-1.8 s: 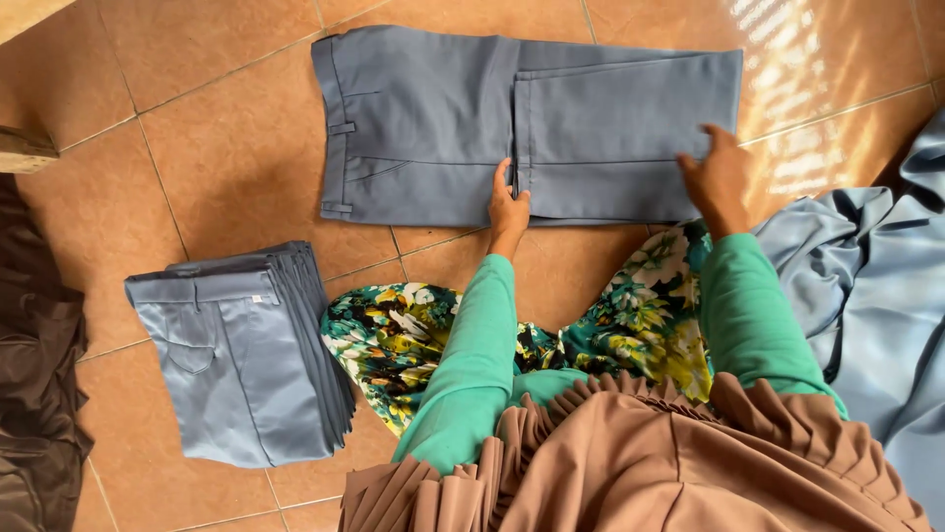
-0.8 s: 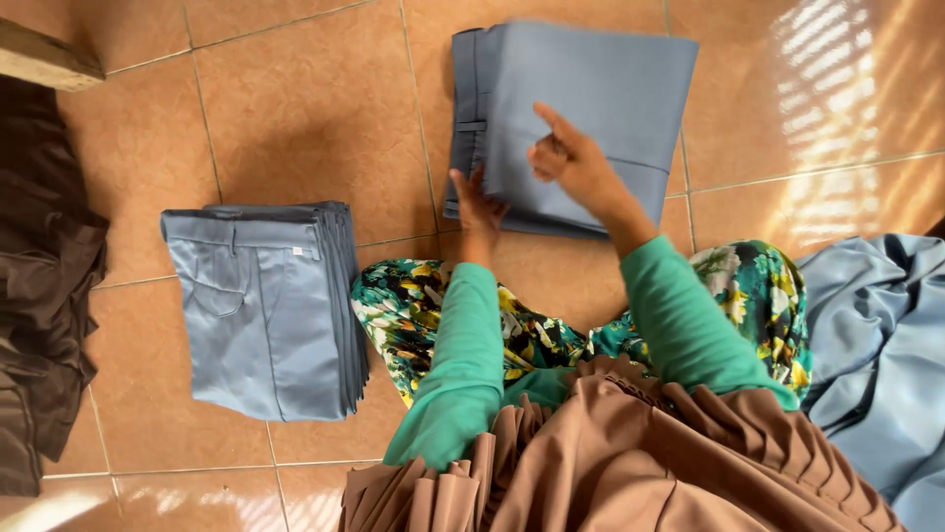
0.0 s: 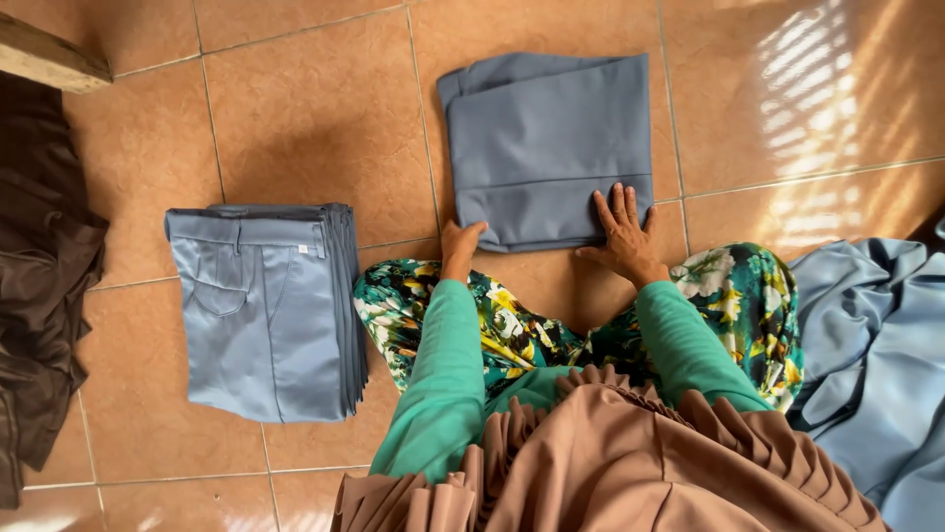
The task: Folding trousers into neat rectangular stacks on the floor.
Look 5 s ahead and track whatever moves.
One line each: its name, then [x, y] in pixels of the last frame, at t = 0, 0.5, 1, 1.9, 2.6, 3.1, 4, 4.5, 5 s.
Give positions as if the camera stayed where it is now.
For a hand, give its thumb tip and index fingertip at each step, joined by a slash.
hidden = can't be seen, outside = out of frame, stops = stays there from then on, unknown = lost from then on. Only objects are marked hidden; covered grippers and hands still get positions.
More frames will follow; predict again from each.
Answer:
blue-grey trousers: [549, 152] [481, 183] [556, 182] [535, 226] [261, 332] [256, 325] stops
left hand: [489, 222]/[451, 220] [479, 207]/[473, 188] [537, 267]/[541, 288] [454, 273]/[437, 231] [278, 413]/[246, 419] [261, 408]/[205, 432] [306, 263]/[273, 248] [395, 221]/[372, 199] [514, 210]/[498, 189]
right hand: [576, 255]/[596, 192] [544, 266]/[544, 258] [573, 275]/[573, 270] [640, 166]/[658, 177] [320, 269]/[330, 226] [335, 240]/[335, 194] [320, 257]/[280, 234] [406, 224]/[401, 186] [539, 215]/[549, 178]

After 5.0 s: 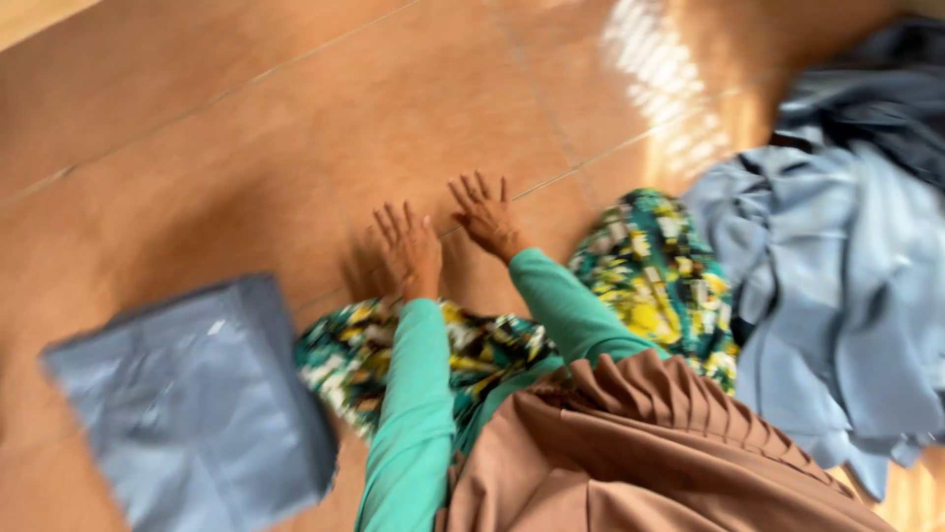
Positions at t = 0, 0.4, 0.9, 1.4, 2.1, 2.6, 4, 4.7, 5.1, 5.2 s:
blue-grey trousers: hidden hidden [774, 216] [781, 207] [744, 212] [648, 145] [595, 204] [531, 171] [465, 169] [469, 172]
blue-grey trousers: hidden hidden hidden hidden [785, 110] [723, 104] hidden [737, 198] stops
left hand: [427, 220]/[406, 206] [600, 176]/[585, 153] [768, 213]/[760, 185] [731, 280]/[744, 263] [499, 157]/[480, 154] [458, 100]/[459, 84] [419, 238]/[388, 260] [310, 138]/[276, 141] [192, 215]/[146, 255] [248, 215]/[201, 256]
right hand: [452, 219]/[449, 182] [657, 152]/[666, 125] [819, 185]/[824, 169] [923, 137]/outside [570, 186]/[552, 172] [644, 41]/[638, 37] [450, 265]/[448, 269] [512, 212]/[479, 179] [452, 207]/[444, 206] [447, 212]/[442, 210]

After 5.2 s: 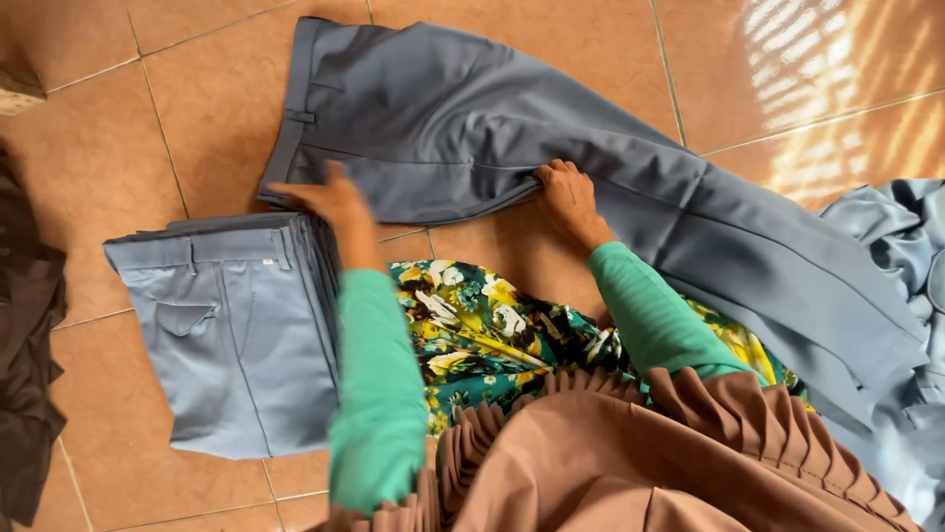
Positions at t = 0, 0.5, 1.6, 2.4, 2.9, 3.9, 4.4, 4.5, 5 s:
blue-grey trousers: [583, 148] [602, 178] [428, 117] [469, 132] [474, 128] [509, 119] [594, 110] [554, 102] [512, 112]
left hand: [340, 154]/[286, 187] [463, 164]/[484, 168] [313, 77]/[320, 112] [386, 210]/[358, 209] [486, 214]/[486, 203] [549, 221]/[557, 180] [701, 194]/[702, 160] [641, 160]/[642, 147] [501, 165]/[489, 143]
right hand: [546, 188]/[540, 184] [565, 224]/[554, 215] [659, 157]/[649, 149] [714, 167]/[709, 141] [694, 137]/[712, 139] [805, 104]/[820, 85] outside outside [697, 140]/[731, 111]

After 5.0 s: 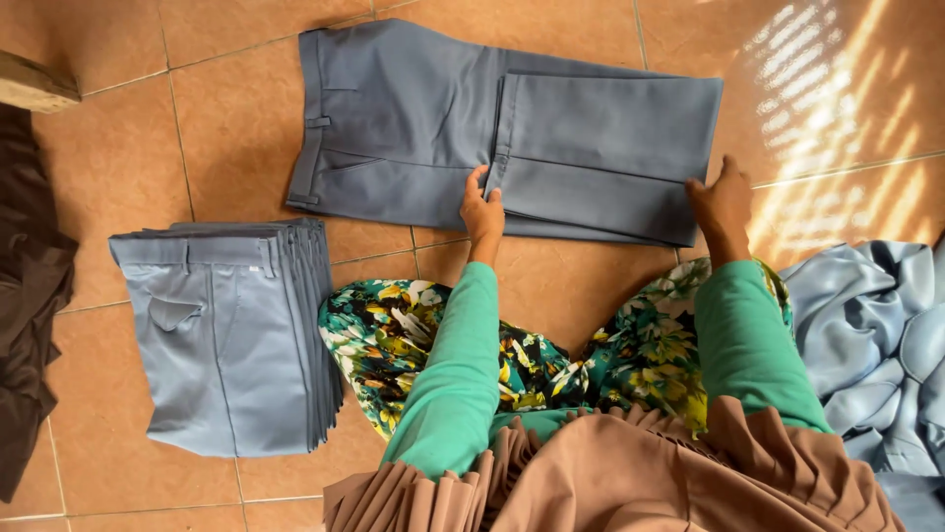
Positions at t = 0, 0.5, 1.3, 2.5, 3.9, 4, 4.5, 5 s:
blue-grey trousers: [509, 140] [559, 148] [553, 176] [454, 179] [317, 234] [203, 283] [233, 342] [225, 347]
left hand: [496, 189]/[485, 168] [556, 225]/[553, 201] [477, 224]/[466, 221] [505, 202]/[494, 155] [231, 324]/[207, 295] [154, 389]/[130, 372] [238, 456]/[219, 451] [217, 347]/[169, 336]
right hand: [685, 181]/[719, 156] [728, 157]/[749, 123] [577, 236]/[602, 197] [547, 266]/[548, 249] [412, 88]/[416, 65] [293, 116]/[300, 86] [265, 257]/[277, 203] [251, 267]/[213, 230]

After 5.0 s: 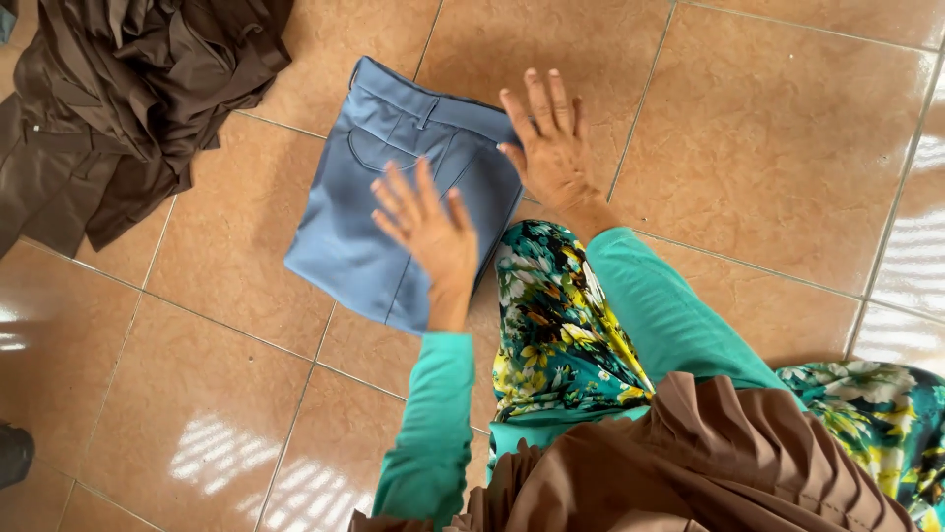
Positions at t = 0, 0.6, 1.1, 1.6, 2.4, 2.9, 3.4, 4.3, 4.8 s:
blue-grey trousers: outside outside outside outside outside outside outside outside [937, 322]
left hand: [447, 195]/[419, 162] [526, 155]/[508, 122] [645, 183]/[637, 150] [927, 316]/outside outside [790, 300]/[822, 263] [893, 242]/[883, 244] [696, 208]/[708, 217] [735, 234]/[708, 240]
right hand: [500, 144]/[505, 93] [537, 159]/[542, 114] [658, 188]/[683, 151] outside outside outside outside [822, 266]/[842, 256] [750, 293]/[766, 260]

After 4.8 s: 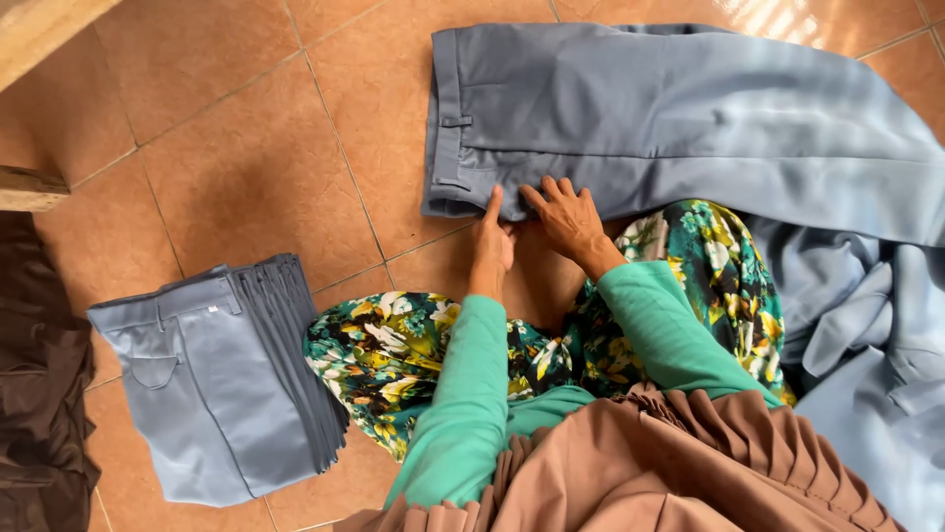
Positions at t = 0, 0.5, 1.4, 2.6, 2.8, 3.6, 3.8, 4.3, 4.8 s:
blue-grey trousers: [694, 130] [617, 148] [504, 148] [427, 163] [426, 164] [464, 141] [467, 135] [486, 124] [462, 139]
left hand: [494, 186]/[495, 196] [320, 213]/[335, 234] [337, 181]/[348, 205] [328, 197]/[328, 215] [339, 201]/[340, 214] [366, 212]/[389, 235] [378, 203]/[392, 224] [294, 167]/[295, 165] [356, 199]/[362, 220]
right hand: [543, 222]/[528, 190] [554, 216]/[542, 199] [603, 191]/[603, 181] [598, 205]/[657, 169] [590, 224]/[650, 180] [681, 158]/[714, 113] [683, 148]/[711, 103] [698, 99]/[709, 35] [668, 149]/[714, 122]

